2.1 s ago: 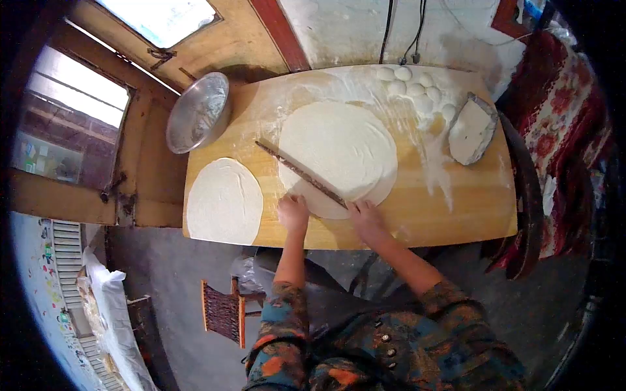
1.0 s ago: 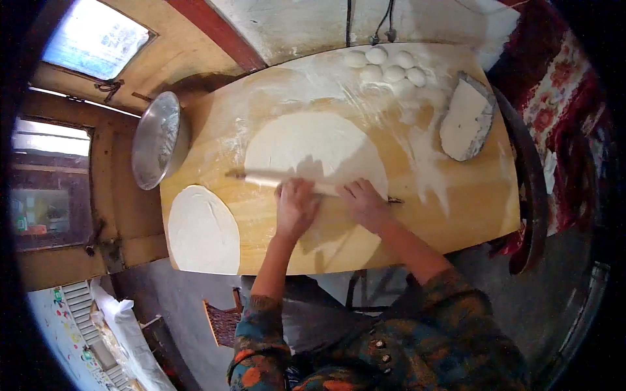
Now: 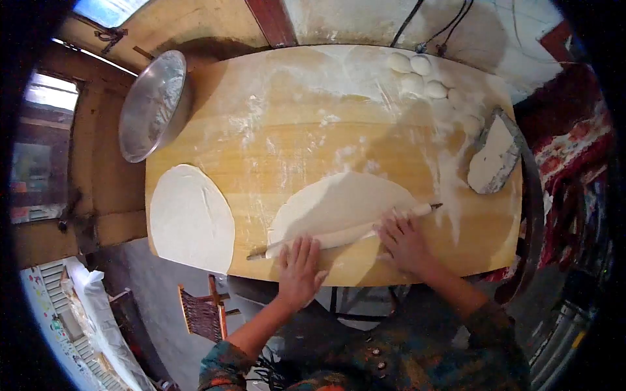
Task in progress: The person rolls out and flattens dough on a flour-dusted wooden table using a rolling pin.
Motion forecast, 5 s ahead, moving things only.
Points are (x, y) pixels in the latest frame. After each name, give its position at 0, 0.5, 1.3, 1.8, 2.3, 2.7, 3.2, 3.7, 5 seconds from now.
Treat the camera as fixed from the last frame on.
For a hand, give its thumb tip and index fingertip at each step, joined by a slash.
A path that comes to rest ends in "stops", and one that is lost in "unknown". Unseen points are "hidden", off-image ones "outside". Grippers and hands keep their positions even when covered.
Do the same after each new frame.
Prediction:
long dark wooden rolling pin: (344, 236) (317, 103) (328, 260) (324, 177) (332, 170) (286, 190) (231, 200) (186, 208) (195, 247)
large round dough sheet: (342, 212) (316, 101) (330, 186) (332, 183) (360, 185) (280, 256) (201, 248) (167, 242) (169, 264)
left hand: (320, 271)/(313, 236) (246, 133)/(231, 116) (286, 276)/(270, 260) (300, 226)/(290, 226) (357, 242)/(341, 223) (332, 277)/(321, 272) (280, 330)/(267, 319) (253, 326)/(249, 318) (250, 320)/(248, 313)
right hand: (384, 242)/(377, 219) (382, 105)/(382, 83) (404, 276)/(400, 264) (395, 242)/(391, 226) (395, 243)/(393, 229) (359, 299)/(351, 288) (293, 281)/(287, 269) (225, 257)/(221, 245) (237, 282)/(235, 273)

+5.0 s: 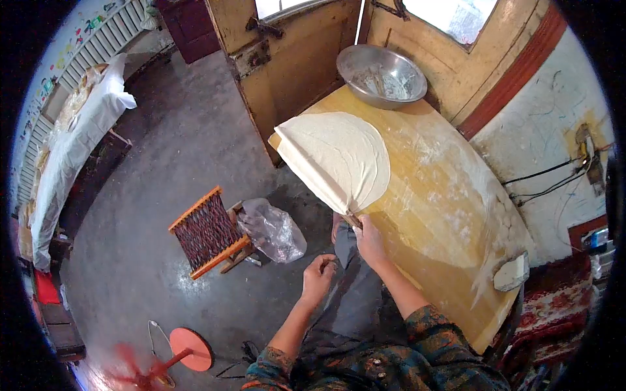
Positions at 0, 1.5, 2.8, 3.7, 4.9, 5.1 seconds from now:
long dark wooden rolling pin: (318, 176) (416, 214) (435, 233) stops
large round dough sheet: (331, 162) (357, 165) (338, 157) stops
small piece of dough: hidden hidden (507, 233) (479, 238) (479, 241) (477, 246)
left hand: (331, 264)/(332, 258) (372, 238)/(365, 218) (421, 229)/(423, 212) stops
right hand: (355, 226)/(361, 219) (426, 282)/(427, 278) (496, 236)/(507, 230) (468, 251)/(484, 238) (469, 230)/(481, 219) (467, 231)/(480, 220)

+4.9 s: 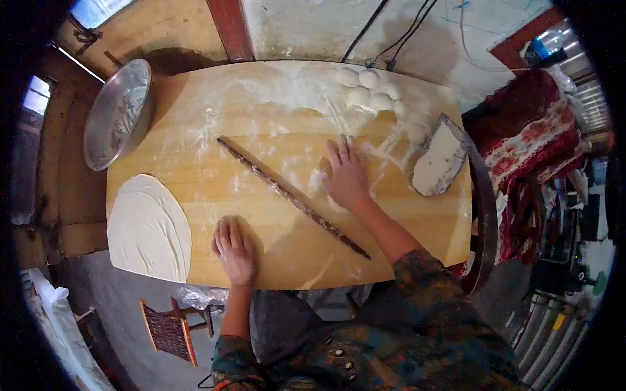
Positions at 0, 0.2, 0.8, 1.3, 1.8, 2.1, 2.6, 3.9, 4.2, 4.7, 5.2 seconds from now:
long dark wooden rolling pin: (292, 198) (292, 198) (290, 204) (318, 210) (325, 192) (324, 190) (328, 201) (334, 216) (336, 195) (362, 229) (362, 236)
small piece of dough: (340, 186) (342, 194) (337, 202) (340, 202) (340, 202) (340, 202) (340, 202) (340, 202) (337, 200) (338, 214) (373, 195)
left hand: (246, 237)/(232, 220) (246, 238)/(232, 221) (290, 214)/(297, 204) (328, 223)/(332, 209) (311, 168)/(301, 141) (315, 168)/(308, 145) (306, 176)/(298, 159) (303, 214)/(298, 186) (322, 185)/(316, 173) (325, 203)/(319, 194) (348, 196)/(345, 187)
right hand: (324, 172)/(331, 143) (323, 173)/(331, 145) (344, 195)/(353, 186) (374, 225)/(380, 210) (374, 194)/(384, 170) (370, 192)/(378, 171) (365, 194)/(376, 172) (365, 219)/(374, 191) (363, 200)/(368, 181) (371, 234)/(368, 226) (382, 249)/(388, 236)

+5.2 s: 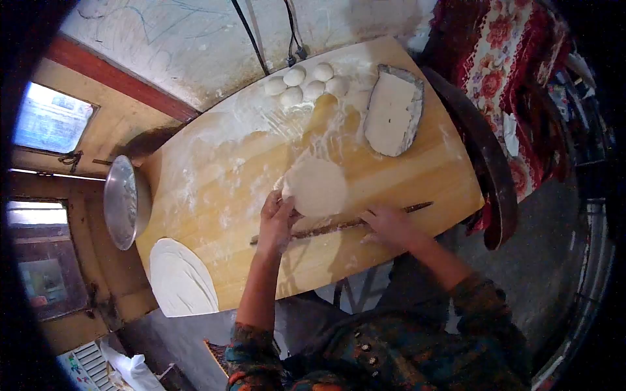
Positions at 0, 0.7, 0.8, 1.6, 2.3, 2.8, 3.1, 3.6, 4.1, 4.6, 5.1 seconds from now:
long dark wooden rolling pin: (342, 225) (335, 223) (335, 223) (337, 226) (313, 179) (317, 223) (309, 196) (309, 195) (302, 199) (304, 195) (296, 201)
small piece of dough: (315, 188) (291, 192) (292, 190) (294, 197) (290, 212) (290, 212) (290, 212) (293, 203) (285, 215) (289, 208) (283, 218)
left hand: (294, 199)/(294, 190) (299, 209)/(290, 186) (304, 201)/(295, 179) (301, 217)/(296, 197) (273, 172)/(267, 157) (266, 228)/(255, 219) (259, 192)/(243, 177) (275, 193)/(271, 189) (246, 190)/(230, 178) (269, 190)/(262, 185) (235, 198)/(223, 186)
right hand: (366, 231)/(367, 216) (382, 104)/(386, 100) (381, 102)/(383, 97) (352, 228)/(348, 219) (325, 167)/(321, 142) (334, 219)/(331, 199) (322, 174)/(322, 149) (324, 195)/(320, 168) (311, 174)/(311, 146) (322, 196)/(318, 170) (306, 168)/(302, 143)

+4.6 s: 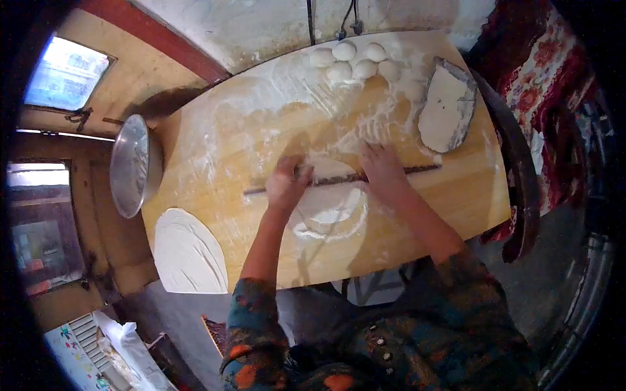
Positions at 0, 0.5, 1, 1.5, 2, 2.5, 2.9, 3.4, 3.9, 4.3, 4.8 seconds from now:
long dark wooden rolling pin: (343, 179) (333, 183) (332, 178) (325, 187) (323, 182) (320, 230) (312, 211) (308, 192) (302, 215) (294, 213) (299, 211)
small piece of dough: (326, 191) (317, 201) (320, 195) (302, 209) stops
left hand: (306, 168)/(298, 161) (264, 172)/(252, 157) (292, 167)/(286, 156) (246, 175)/(234, 167) (277, 164)/(269, 155) (256, 228)/(249, 220) (259, 211)/(246, 190) (264, 225)/(251, 210) (250, 239)/(248, 229) (287, 246)/(260, 232) (297, 242)/(278, 240)
right hand: (362, 182)/(362, 154) (349, 150)/(349, 122) (352, 174)/(350, 149) (341, 150)/(347, 126) (338, 169)/(341, 144) (344, 231)/(343, 208) (334, 205)/(327, 179) (363, 246)/(369, 212) (354, 209)/(344, 189) (337, 223)/(326, 211) (332, 218)/(328, 210)

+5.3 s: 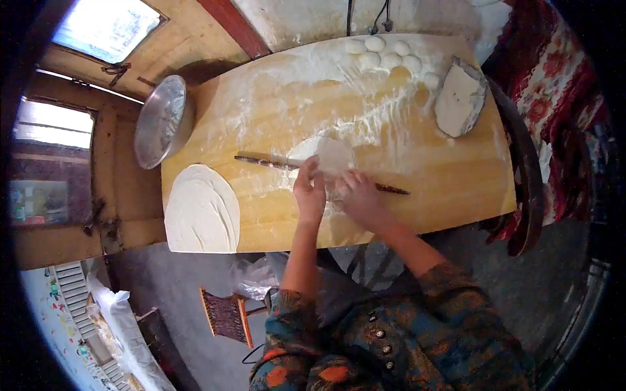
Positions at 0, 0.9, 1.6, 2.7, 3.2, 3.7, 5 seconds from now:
long dark wooden rolling pin: (322, 174) (330, 213) (320, 172) (326, 176) (315, 131) (310, 132) (328, 165)
small piece of dough: (321, 163) (335, 192) (330, 172) (331, 178) (318, 112) (322, 123) (334, 153)
left hand: (322, 174)/(318, 161) (330, 225)/(323, 204) (318, 184)/(314, 163) (326, 191)/(319, 163) (289, 145)/(281, 136) (304, 143)/(298, 147) (334, 173)/(319, 148)
right hand: (342, 195)/(337, 176) (338, 226)/(337, 201) (347, 181)/(342, 160) (343, 177)/(334, 155) (355, 130)/(350, 116) (339, 153)/(333, 133) (339, 178)/(336, 155)

